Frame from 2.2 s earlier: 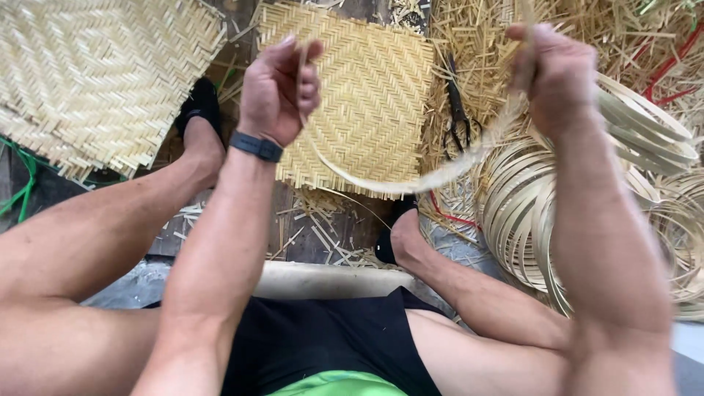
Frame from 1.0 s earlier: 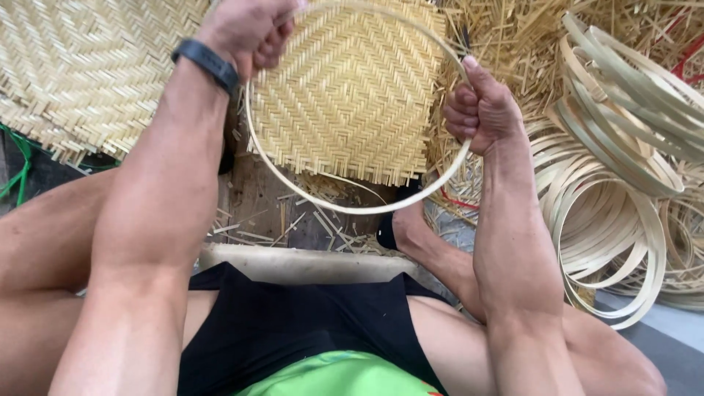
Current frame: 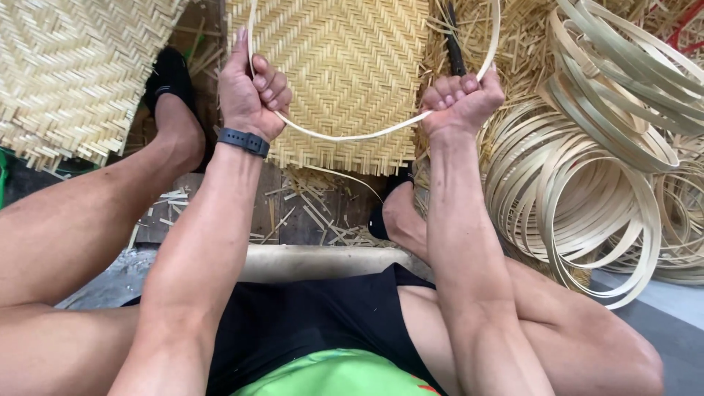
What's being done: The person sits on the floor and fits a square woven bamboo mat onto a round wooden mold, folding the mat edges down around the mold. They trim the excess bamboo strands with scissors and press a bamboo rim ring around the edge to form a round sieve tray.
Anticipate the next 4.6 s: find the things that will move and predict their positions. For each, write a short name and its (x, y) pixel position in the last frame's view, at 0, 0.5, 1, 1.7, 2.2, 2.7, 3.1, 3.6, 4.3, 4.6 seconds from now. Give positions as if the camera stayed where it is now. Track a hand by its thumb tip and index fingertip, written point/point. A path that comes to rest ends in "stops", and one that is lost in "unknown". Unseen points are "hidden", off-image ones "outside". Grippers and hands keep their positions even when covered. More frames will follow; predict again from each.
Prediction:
bamboo rim ring: (372, 27) (336, 72) (335, 82) (340, 83) (338, 97) (357, 82) (340, 75) (332, 87) (328, 85) (334, 94)
woven bamboo mat: (328, 68) (328, 68) (328, 68) (328, 68) (328, 68) (354, 50) (340, 0) (341, 22) (342, 29) (346, 33)
left hand: (231, 33)/(255, 69) (250, 60)/(241, 48) (257, 76)/(249, 68) (263, 81)/(256, 78) (260, 91)/(253, 87) (314, 30)/(310, 31) outside/(335, 7) outside/(318, 16) outside/(290, 23) (286, 14)/(278, 40)
right hand: (497, 68)/(471, 88) (419, 76)/(425, 55) (413, 85)/(416, 80) (415, 86)/(418, 81) (414, 95)/(415, 94) (300, 163)/(309, 120) (351, 44)/(355, 18) (384, 9)/(387, 17) (390, 20)/(386, 45) (389, 30)/(385, 56)

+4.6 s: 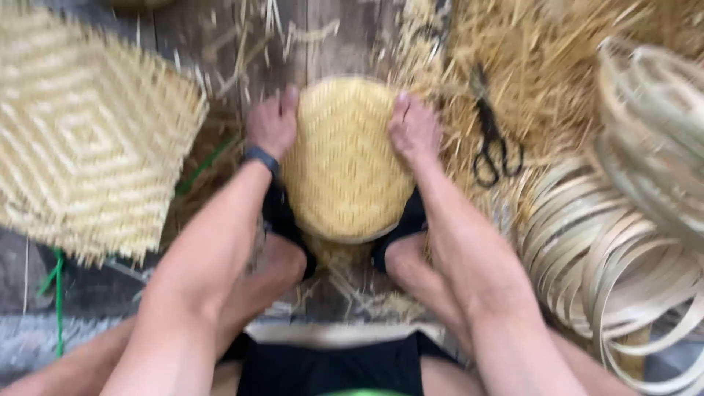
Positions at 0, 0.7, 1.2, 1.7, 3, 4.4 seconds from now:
bamboo rim ring: (347, 161) (351, 152) (347, 152) (342, 143) (355, 174) (337, 182)
woven bamboo mat: (347, 157) (351, 153) (346, 157) (341, 148) (356, 176) (345, 186)
round wooden mold: hidden hidden hidden hidden (355, 171) (336, 181)
black scissors: (491, 130) (491, 130) (491, 130) (491, 130) (491, 130) (462, 155)
left hand: (293, 89)/(287, 110) (291, 151)/(264, 137) (321, 213)/(331, 212) (313, 204)/(328, 199) (277, 142)/(280, 159) (369, 210)/(368, 158)
right hand: (400, 97)/(398, 117) (527, 147)/(483, 149) (388, 212)/(382, 210) (393, 200)/(388, 198) (439, 152)/(431, 163) (470, 192)/(491, 168)

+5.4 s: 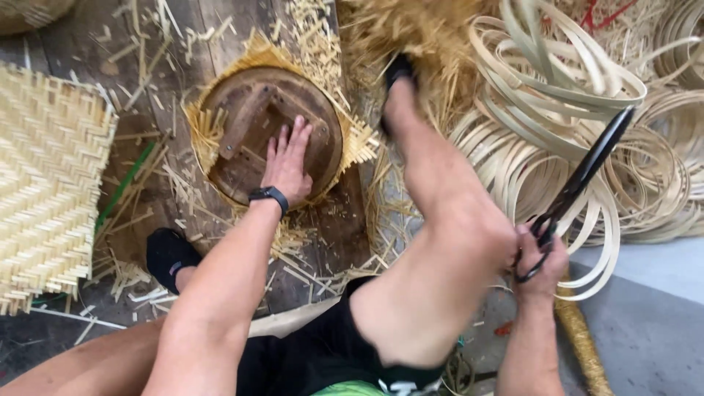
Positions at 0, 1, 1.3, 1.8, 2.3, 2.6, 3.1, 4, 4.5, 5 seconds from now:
bamboo rim ring: (271, 135) (267, 135) (266, 148) (273, 144) (276, 142) (276, 148) (279, 149) (277, 145) (279, 157) (275, 151)
woven bamboo mat: (273, 134) (271, 136) (269, 150) (275, 145) (276, 144) (274, 150) (277, 151) (275, 145) (277, 157) (273, 150)
round wooden mold: (271, 135) (266, 135) (266, 148) (272, 144) (276, 142) (276, 148) (279, 149) (277, 145) (279, 157) (275, 151)
black scissors: (567, 198) (442, 196) (352, 146) (334, 125) (343, 120) (367, 128) (361, 140) (364, 133) (347, 132) (357, 133)
left hand: (302, 177)/(308, 123) (302, 187)/(304, 133) (328, 144)/(278, 128) (325, 158)/(285, 127) (322, 176)/(295, 133) (312, 189)/(300, 142) (306, 198)/(305, 150) (323, 178)/(289, 122) (309, 201)/(305, 140) (325, 154)/(273, 136)
right hand: (521, 227)/(523, 228) (428, 207)/(445, 212) (359, 163)/(383, 154) (358, 142)/(372, 131) (372, 131)/(382, 131) (379, 137)/(398, 128) (365, 158)/(391, 147) (381, 139)/(392, 138) (368, 138)/(391, 140) (366, 136)/(381, 135)

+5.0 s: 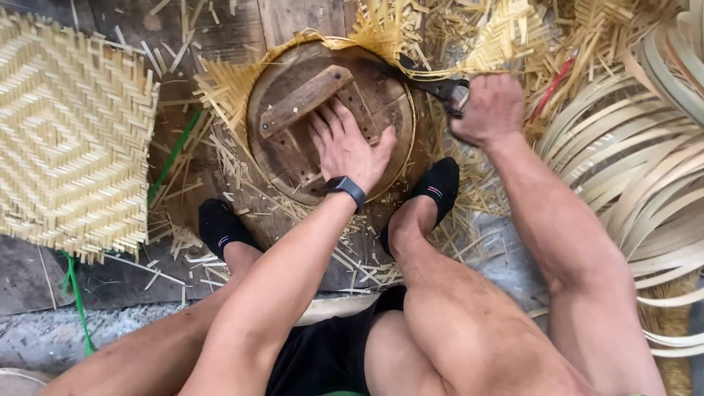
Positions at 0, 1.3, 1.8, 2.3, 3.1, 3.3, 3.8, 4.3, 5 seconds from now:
bamboo rim ring: (331, 122) (338, 124) (338, 123) (340, 133) (339, 134) (335, 130) (334, 133) (328, 135) (334, 146)
woven bamboo mat: (329, 120) (338, 122) (338, 123) (340, 133) (339, 134) (335, 130) (334, 133) (328, 135) (334, 146)
round wooden mold: (331, 122) (338, 124) (338, 123) (340, 133) (339, 134) (335, 130) (334, 133) (328, 135) (334, 144)
black scissors: (442, 88) (454, 85) (456, 85) (447, 93) (432, 99) (431, 92) (407, 77) (429, 81) (526, 37)
left hand: (393, 131)/(332, 101) (352, 197)/(365, 133) (331, 195)/(364, 148) (336, 192)/(361, 152) (370, 186)/(374, 128) (355, 193)/(375, 138) (345, 201)/(370, 144) (325, 205)/(367, 159) (338, 204)/(367, 167)
right hand: (452, 98)/(473, 100) (471, 90)/(486, 103) (479, 96)/(493, 113) (468, 113)/(485, 117) (456, 107)/(480, 107) (468, 111)/(476, 118) (453, 100)/(457, 89) (466, 106)/(483, 104) (517, 84)/(555, 65)

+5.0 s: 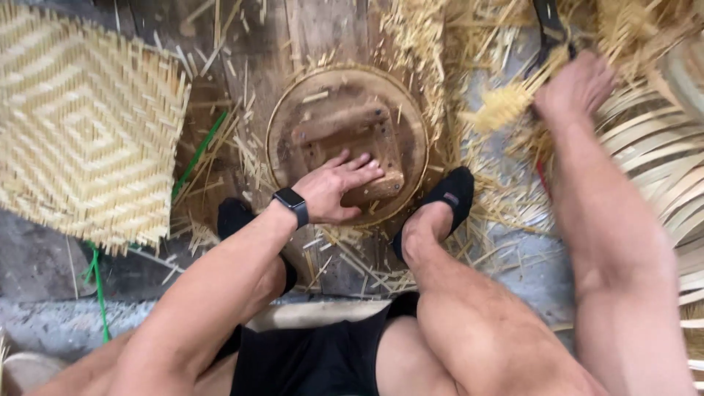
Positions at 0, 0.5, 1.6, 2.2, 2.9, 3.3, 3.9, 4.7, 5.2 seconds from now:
bamboo rim ring: (348, 146) (355, 134) (351, 136) (350, 89) (351, 96) (349, 105) outside hidden hidden
woven bamboo mat: (348, 146) hidden hidden hidden hidden hidden outside hidden hidden
round wooden mold: (348, 144) (361, 141) (351, 136) (351, 88) (352, 95) (347, 104) (400, 142) (356, 98) (346, 96)
woven bamboo mat: (83, 123) (83, 123) (83, 123) (83, 123) (83, 123) (83, 123) (83, 123) (83, 123) (100, 102)
left hand: (351, 205)/(381, 168) (420, 83)/(409, 76) (302, 82)/(292, 79) (292, 141)/(287, 139) (315, 165)/(311, 167) (266, 138)/(287, 143) (326, 90)/(327, 86) (240, 108)/(183, 81) (108, 91)/(105, 90)
right hand: (538, 84)/(579, 65) (425, 157)/(430, 154) (424, 154)/(427, 150) (429, 131)/(430, 127) (423, 140)/(425, 142) (334, 178)/(351, 144) (447, 215)/(457, 165) (439, 107)/(426, 115) (458, 104)/(442, 108)

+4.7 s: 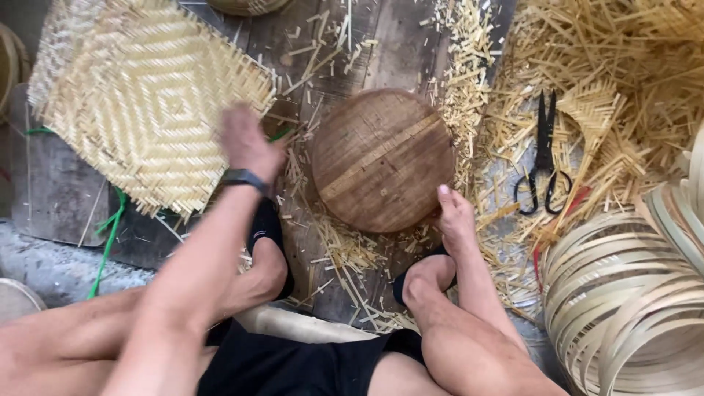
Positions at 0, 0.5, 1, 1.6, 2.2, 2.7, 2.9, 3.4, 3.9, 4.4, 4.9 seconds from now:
woven bamboo mat: (163, 105) (202, 94) (257, 132) (375, 154) (374, 154) (378, 154) (376, 153) (376, 157) (377, 150) (371, 151) (369, 154)
woven bamboo mat: hidden (81, 86) (81, 86) (81, 86) (171, 103) (199, 128) stops
left hand: (280, 139)/(243, 103) (191, 89)/(187, 88) (82, 57)/(98, 75) (310, 154)/(301, 144) (214, 159)/(226, 109) (304, 155)/(290, 152) (299, 157)/(289, 154) (316, 164)/(304, 164) (329, 150)/(308, 114) (363, 217)/(379, 171) (368, 221)/(380, 171)
right hand: (444, 187)/(430, 191) (462, 188)/(447, 189) (480, 188)/(480, 169) (442, 180)/(480, 163) (372, 204)/(380, 167) (373, 204)/(379, 165) (373, 204)/(377, 165) (378, 207)/(381, 164) (528, 169)/(566, 145) outside outside

